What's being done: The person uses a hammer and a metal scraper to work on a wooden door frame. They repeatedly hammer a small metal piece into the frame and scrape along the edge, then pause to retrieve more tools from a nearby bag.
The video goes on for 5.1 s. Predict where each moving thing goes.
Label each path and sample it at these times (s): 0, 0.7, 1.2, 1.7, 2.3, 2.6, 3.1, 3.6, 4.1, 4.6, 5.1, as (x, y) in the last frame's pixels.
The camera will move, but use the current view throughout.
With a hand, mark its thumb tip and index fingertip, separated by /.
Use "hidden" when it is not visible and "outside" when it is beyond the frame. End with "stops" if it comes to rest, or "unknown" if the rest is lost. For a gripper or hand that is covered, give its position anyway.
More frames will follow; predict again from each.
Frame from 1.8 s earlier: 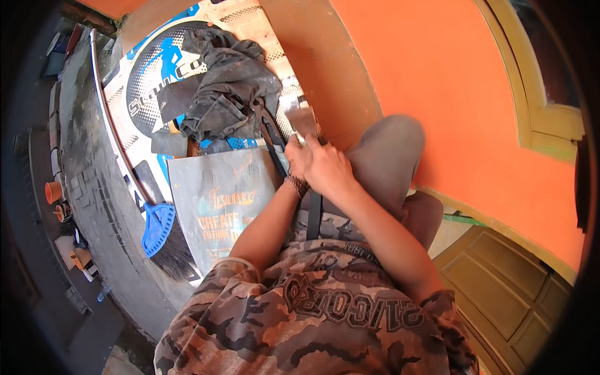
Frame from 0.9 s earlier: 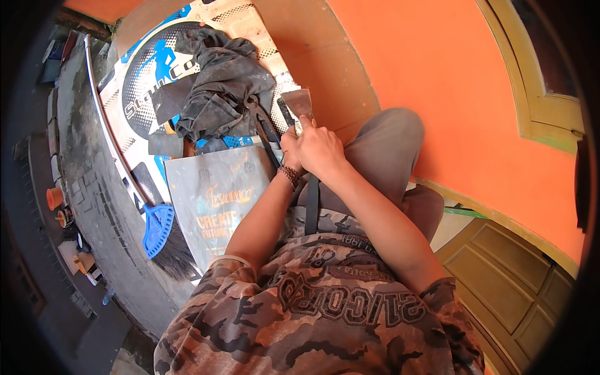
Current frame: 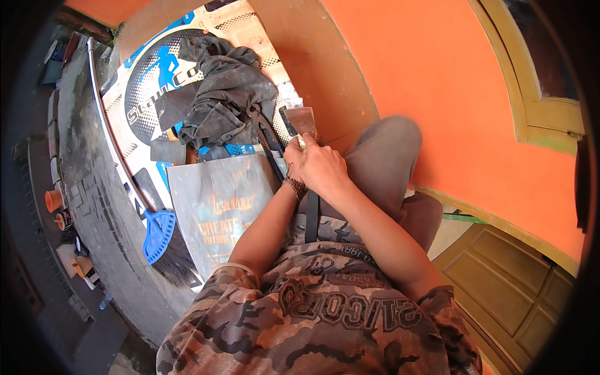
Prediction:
wide rusty scraper with pale handle: (304, 127) (306, 117) (309, 111) (302, 118) (308, 118) (308, 125) (311, 126) (314, 119) (311, 118) (304, 124) (303, 129)
narrow paint-stained scraper: (297, 134) (297, 127) (297, 122) (297, 124) (297, 126) (298, 134) (298, 132) (297, 128) (297, 129) (297, 138) (272, 132)
right hand: (301, 147)/(305, 130) (308, 139)/(309, 124) (307, 138)/(313, 120) (300, 145)/(304, 127) (303, 142)/(310, 129) (303, 144)/(309, 130) (312, 145)/(312, 130) (313, 143)/(315, 126) (310, 147)/(311, 130) (301, 162)/(306, 150) (302, 158)/(307, 137)

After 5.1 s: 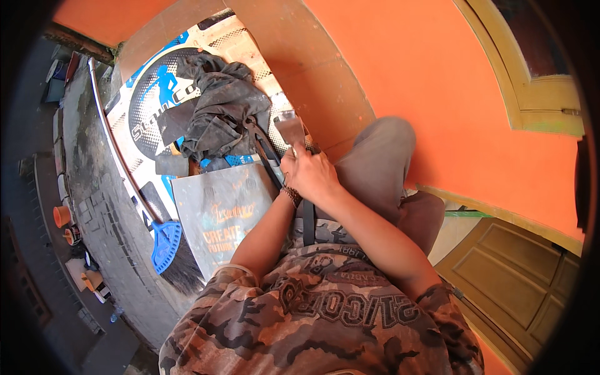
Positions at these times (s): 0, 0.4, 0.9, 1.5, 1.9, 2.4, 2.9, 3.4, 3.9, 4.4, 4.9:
wide rusty scraper with pale handle: (294, 137) (302, 115) (231, 147) (231, 147) hidden hidden hidden hidden hidden hidden hidden
narrow paint-stained scraper: (268, 143) (240, 139) (197, 160) (215, 141) (314, 120) (377, 126) (512, 178) hidden hidden hidden hidden
long dark-handled pincers: (261, 145) (261, 145) (261, 150) (293, 141) (393, 147) (435, 178) (442, 249) (439, 239) (440, 235) (454, 251) hidden
left hand: (305, 151)/(306, 153) (268, 152)/(260, 160) (205, 168)/(210, 175) (218, 162)/(207, 154) (294, 119)/(295, 118) (359, 128)/(353, 123) (535, 149)/(526, 141) unknown
right hand: (298, 165)/(301, 145) (311, 143)/(320, 117) (270, 162)/(276, 145) (291, 146)/(294, 142) (375, 154)/(389, 140) (398, 178)/(400, 167) (416, 235)/(413, 237) (415, 228)/(410, 230) (415, 225)/(407, 228) (431, 236)/(426, 235) unknown

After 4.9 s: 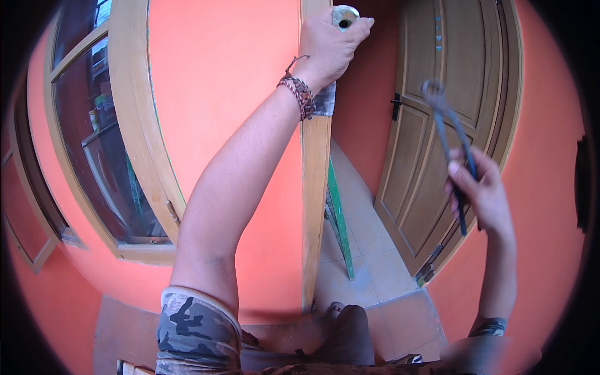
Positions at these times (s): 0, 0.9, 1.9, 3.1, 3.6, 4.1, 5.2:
long dark-handled pincers: (452, 145) (466, 52) (434, 41) (401, 30) (404, 22) (435, 33) (438, 49)
left hand: (369, 20)/(357, 35) (365, 14)/(354, 25) (354, 16)/(340, 28) (355, 20)/(340, 31) (358, 26)/(339, 34) (360, 32)/(340, 46) (354, 45)/(339, 55)
right hand: (453, 159)/(451, 158) (438, 11)/(450, 18) (406, 29)/(415, 25) (409, 54)/(418, 49) (412, 39)/(422, 37) (420, 49)/(430, 50) (427, 72)/(435, 70)

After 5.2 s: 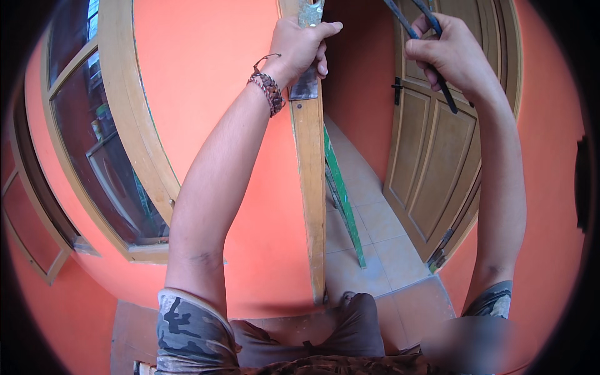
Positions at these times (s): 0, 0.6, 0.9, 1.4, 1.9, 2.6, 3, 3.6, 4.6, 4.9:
narrow paint-stained scraper: (308, 71) (312, 62) (313, 62) (313, 62) (321, 39) (308, 69) (307, 70) (306, 69) (310, 73) (337, 54)
long dark-handled pincers: (420, 23) (406, 15) (419, 23) (414, 20) (439, 32) (418, 15) (421, 13) (397, 9) (400, 16) (418, 26)
left hand: (337, 29)/(324, 40) (332, 38)/(325, 45) (332, 39)/(324, 44) (332, 39)/(326, 46) (339, 50)/(332, 58) (330, 21)/(318, 15) (324, 25)/(314, 15) (328, 29)/(319, 33) (344, 28)/(323, 34) (363, 55)/(352, 47)
right hand: (411, 47)/(420, 44) (405, 23)/(414, 17) (402, 6)/(414, 5) (400, 22)/(409, 17) (414, 16)/(421, 12) (399, 11)/(407, 9) (390, 0)/outside (398, 22)/(405, 17) (405, 47)/(413, 42) (415, 57)/(424, 51)

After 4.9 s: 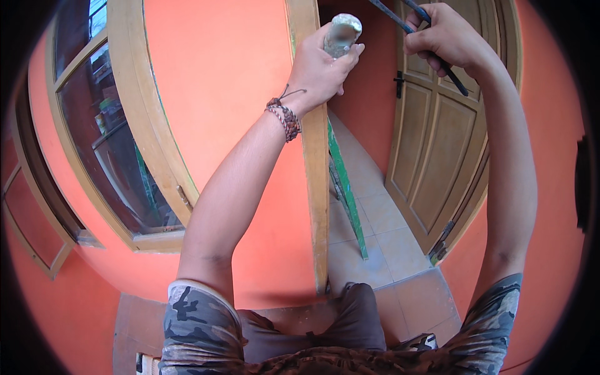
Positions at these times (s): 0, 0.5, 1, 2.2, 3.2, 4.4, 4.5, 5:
narrow paint-stained scraper: (337, 45) (239, 42) (293, 226) (369, 155) (363, 182) (353, 166) (359, 167) (329, 225)
long dark-handled pincers: (412, 19) (389, 125) (340, 127) (346, 113) (318, 120) (304, 120) (308, 121) (288, 192)
left hand: (361, 45)/(351, 39) outside/(237, 13) (315, 202)/(312, 210) (360, 114)/(366, 109) (354, 132)/(357, 119) (342, 119)/(350, 107) (344, 118)/(353, 106) (326, 187)/(341, 174)
right hand: (410, 47)/(418, 42) (388, 133)/(392, 139) (381, 131)/(371, 125) (407, 86)/(404, 68) (370, 88)/(373, 82) (364, 181)/(365, 91) (363, 171)/(373, 94) (346, 246)/(377, 172)

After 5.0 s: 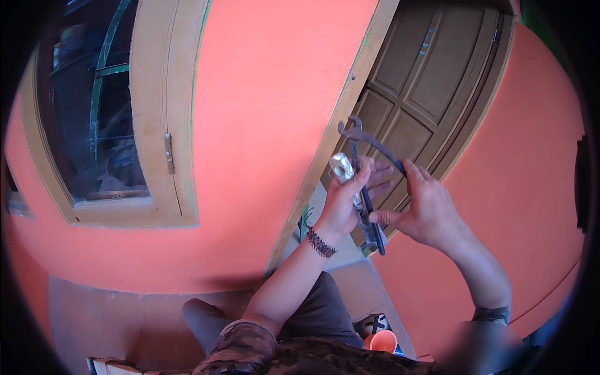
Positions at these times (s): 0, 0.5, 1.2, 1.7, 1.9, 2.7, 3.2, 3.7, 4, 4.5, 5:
narrow paint-stained scraper: (357, 202) (255, 285) (150, 370) outside (176, 370) (362, 141) (390, 48) (379, 50) (371, 53) (369, 56) (364, 66)
long dark-handled pincers: (367, 164) (256, 280) (208, 337) outside outside hidden hidden hidden hidden hidden hidden
left hand: (366, 167)/(372, 158) (270, 271)/(265, 266) (161, 354)/(157, 360) outside (190, 363)/(173, 365) (265, 260)/(245, 251) (282, 183)/(268, 171) (428, 31)/(413, 2) (412, 30)/(411, 16) (404, 31)/(401, 18) (414, 42)/(423, 23)
right hand: (377, 221)/(405, 163) (304, 272)/(287, 271) (240, 351)/(234, 339) outside outside/(199, 374) (338, 163)/(334, 158) (368, 61)/(367, 56) (361, 61)/(364, 55) (363, 59)/(372, 60) (367, 60)/(373, 59) (368, 63)/(372, 63)

